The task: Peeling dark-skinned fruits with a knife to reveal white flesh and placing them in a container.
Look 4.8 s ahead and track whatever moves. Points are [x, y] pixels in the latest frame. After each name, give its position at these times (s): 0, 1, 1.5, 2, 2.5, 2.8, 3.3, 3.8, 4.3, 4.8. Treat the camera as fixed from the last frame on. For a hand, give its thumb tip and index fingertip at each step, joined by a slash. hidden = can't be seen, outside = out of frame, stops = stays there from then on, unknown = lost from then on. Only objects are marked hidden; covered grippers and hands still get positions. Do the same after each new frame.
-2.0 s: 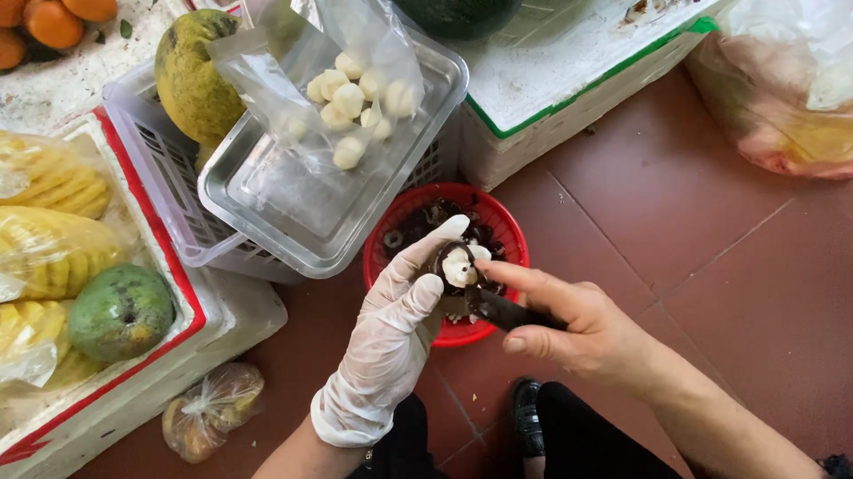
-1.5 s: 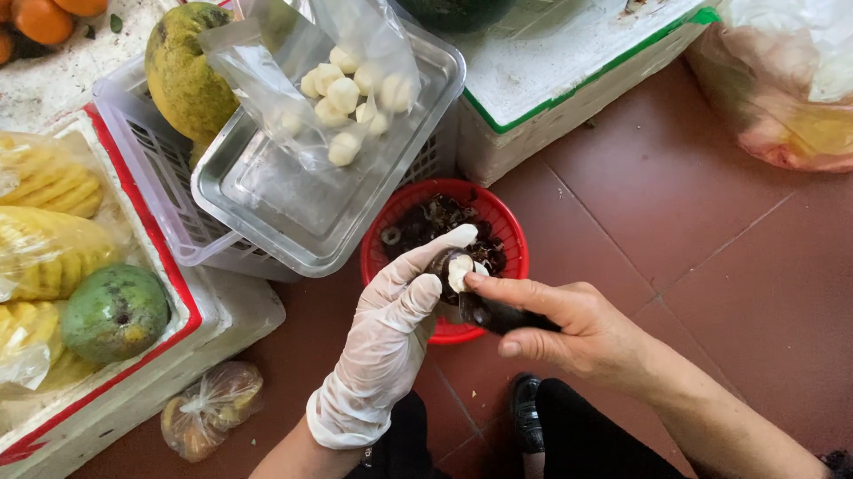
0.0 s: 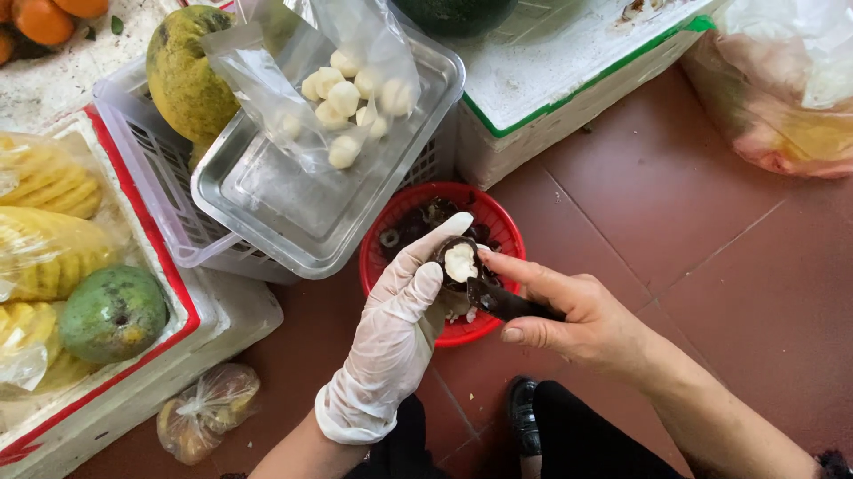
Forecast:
water chestnut: [458, 262] [462, 273] [463, 286] [462, 263] [464, 277] [466, 283] [467, 283] [462, 275] [465, 289] [466, 299]
left hand: [437, 268]/[458, 221] [437, 276]/[469, 236] [429, 271]/[488, 252] [439, 274]/[467, 229] [430, 269]/[483, 249] [429, 266]/[493, 252] [436, 263]/[499, 249] [437, 271]/[478, 244] [437, 270]/[491, 254] [439, 272]/[504, 271]
right hand: [506, 332]/[486, 254] [506, 327]/[491, 257] [518, 328]/[495, 269] [508, 320]/[495, 246] [518, 334]/[494, 256] [516, 333]/[495, 272] [522, 332]/[499, 275] [514, 332]/[495, 272] [517, 338]/[496, 281] [523, 343]/[501, 289]

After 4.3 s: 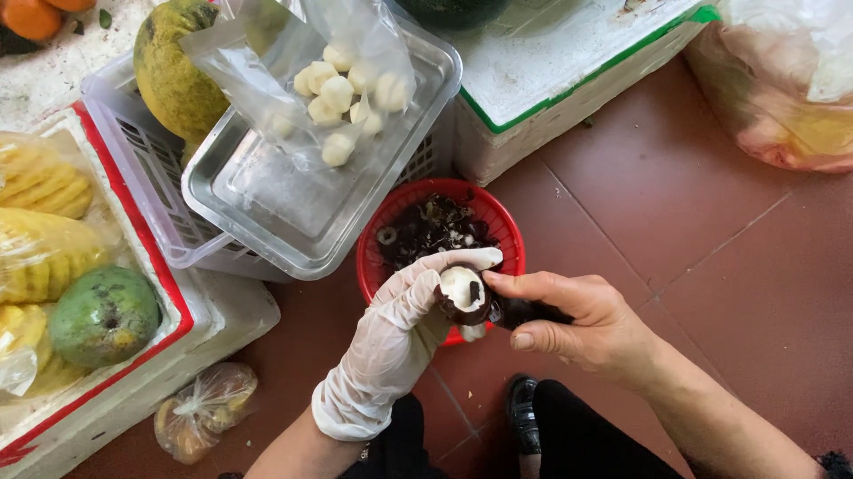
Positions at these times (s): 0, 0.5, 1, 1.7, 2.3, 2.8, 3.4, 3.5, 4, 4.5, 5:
water chestnut: [461, 291] [463, 302] [468, 272] [466, 279] [464, 268] [471, 265] [477, 207] [480, 202] [445, 211] [467, 217] [463, 227]
dark-bladed knife: [538, 313] [538, 315] [539, 305] [550, 314] [548, 312] [548, 308] [548, 250] [563, 275] [544, 299] [527, 255] [542, 283]
left hand: [432, 273]/[489, 255] [434, 275]/[502, 272] [458, 299]/[473, 240] [455, 299]/[499, 260] [460, 281]/[472, 239] [454, 269]/[495, 234] [468, 200]/[486, 179] [470, 198]/[487, 182] [441, 203]/[453, 189] [463, 209]/[470, 190] [464, 215]/[478, 196]
right hand: [515, 341]/[494, 281] [521, 346]/[499, 290] [515, 329]/[501, 261] [526, 328]/[502, 273] [519, 327]/[496, 265] [519, 319]/[493, 244] [515, 251]/[508, 198] [526, 244]/[513, 202] [502, 250]/[496, 210] [486, 264]/[486, 204] [500, 259]/[491, 212]

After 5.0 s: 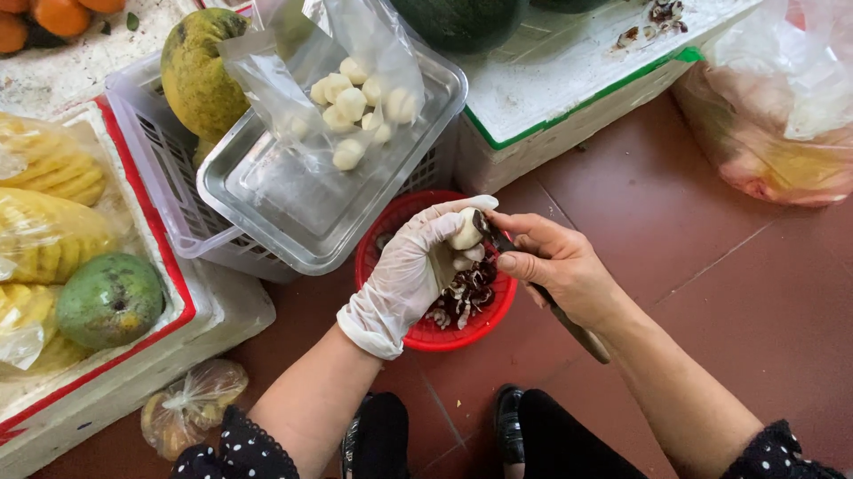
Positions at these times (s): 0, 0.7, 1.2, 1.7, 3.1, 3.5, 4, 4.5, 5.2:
water chestnut: [465, 229] [468, 222] [462, 215] [457, 211] [458, 214] stops
dark-bladed knife: [536, 285] [523, 259] [524, 258] [525, 259] [523, 253] [527, 264] [520, 238] [528, 256] [523, 243]
left hand: [466, 217]/[480, 201] [473, 224]/[473, 200] [483, 223]/[477, 191] [477, 214]/[494, 191] [484, 219]/[478, 185] [478, 224]/[472, 183] [486, 228]/[477, 186] [475, 231]/[498, 210] [469, 231]/[485, 205]
right hand: [498, 260]/[491, 217] [488, 262]/[489, 213] [485, 252]/[481, 206] [487, 242]/[479, 194] [490, 251]/[485, 205] [486, 246]/[480, 202] [483, 245]/[482, 195] [494, 239]/[489, 196] [490, 245]/[485, 202]

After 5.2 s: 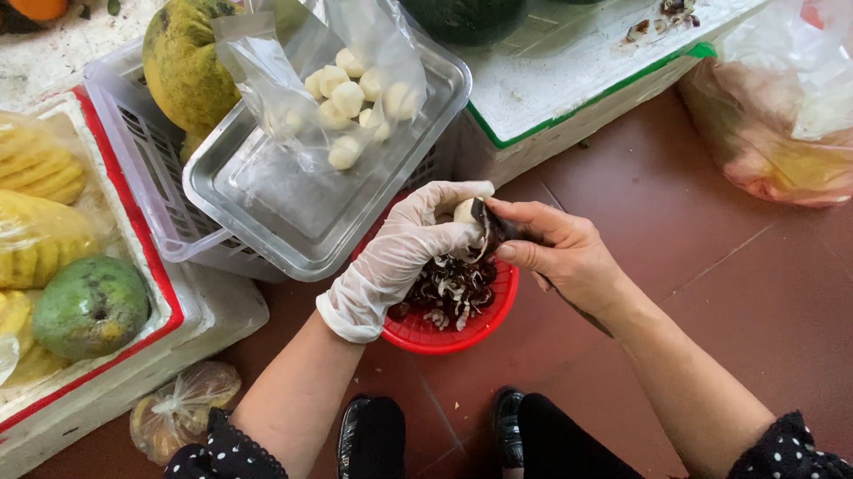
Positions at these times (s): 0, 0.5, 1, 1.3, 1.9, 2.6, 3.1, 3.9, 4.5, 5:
dark-bladed knife: [530, 246] [526, 259] [523, 252] [518, 250] [551, 299] [521, 260] [521, 255] [526, 257] [530, 272] [539, 287]
left hand: [475, 234]/[491, 206] [487, 227]/[478, 204] [484, 223]/[474, 205] [476, 213]/[469, 196] [465, 214]/[460, 192] [484, 236]/[470, 192] [491, 239]/[476, 196] [485, 255]/[481, 194] [484, 239]/[487, 203] [482, 244]/[488, 207]
right hand: [496, 248]/[491, 202] [497, 249]/[493, 207] [491, 249]/[489, 199] [488, 252]/[488, 195] [503, 261]/[493, 198] [488, 271]/[487, 208] [486, 269]/[483, 215] [492, 272]/[488, 218] [496, 268]/[490, 218] [503, 267]/[495, 220]

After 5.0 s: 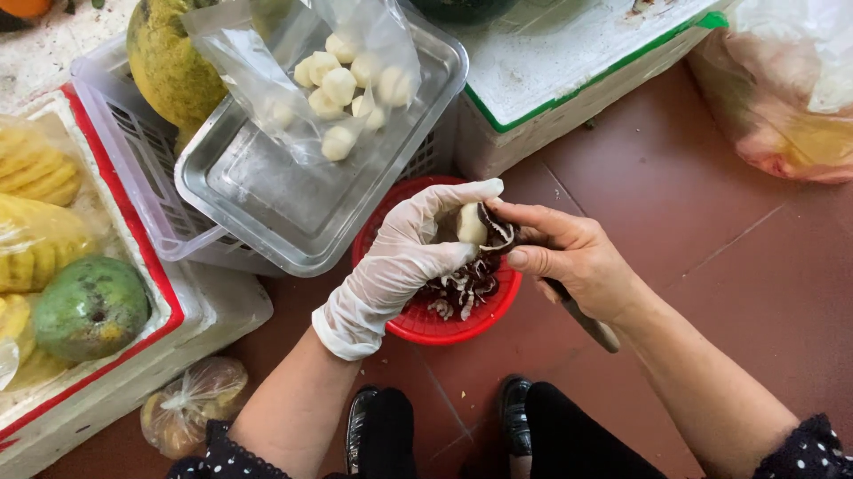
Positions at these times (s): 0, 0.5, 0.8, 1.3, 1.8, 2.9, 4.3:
dark-bladed knife: [546, 277] [534, 252] [545, 279] [541, 278] [530, 249] [555, 285] [545, 276]
left hand: [487, 234]/[491, 195] [495, 247]/[488, 199] [496, 233]/[490, 195] [488, 222]/[485, 184] [485, 229]/[497, 197] [490, 233]/[495, 192] [490, 230]/[505, 178]
right hand: [509, 257]/[500, 207] [497, 263]/[492, 204] [506, 259]/[498, 208] [506, 256]/[497, 205] [500, 271]/[499, 207] [517, 253]/[503, 208] [509, 262]/[505, 189]

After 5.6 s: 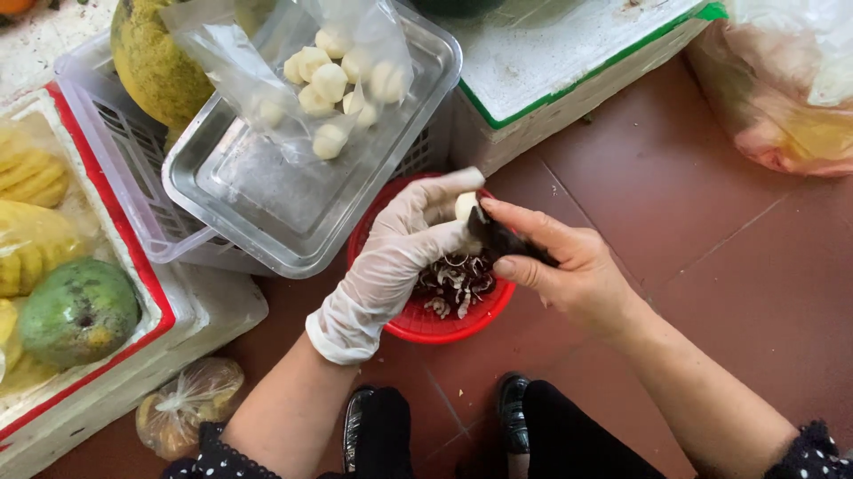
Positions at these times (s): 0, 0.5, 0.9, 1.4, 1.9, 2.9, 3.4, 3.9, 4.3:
dark-bladed knife: [525, 250] [536, 282] [533, 286] [528, 275] [523, 252] [540, 288] [522, 257] [522, 253] [520, 260]
left hand: [487, 230]/[472, 177] [485, 238]/[475, 182] [476, 221]/[473, 177] [482, 229]/[474, 183] [476, 224]/[474, 194] [463, 230]/[477, 187] [481, 225]/[462, 184] [486, 218]/[474, 191] [487, 230]/[472, 190]

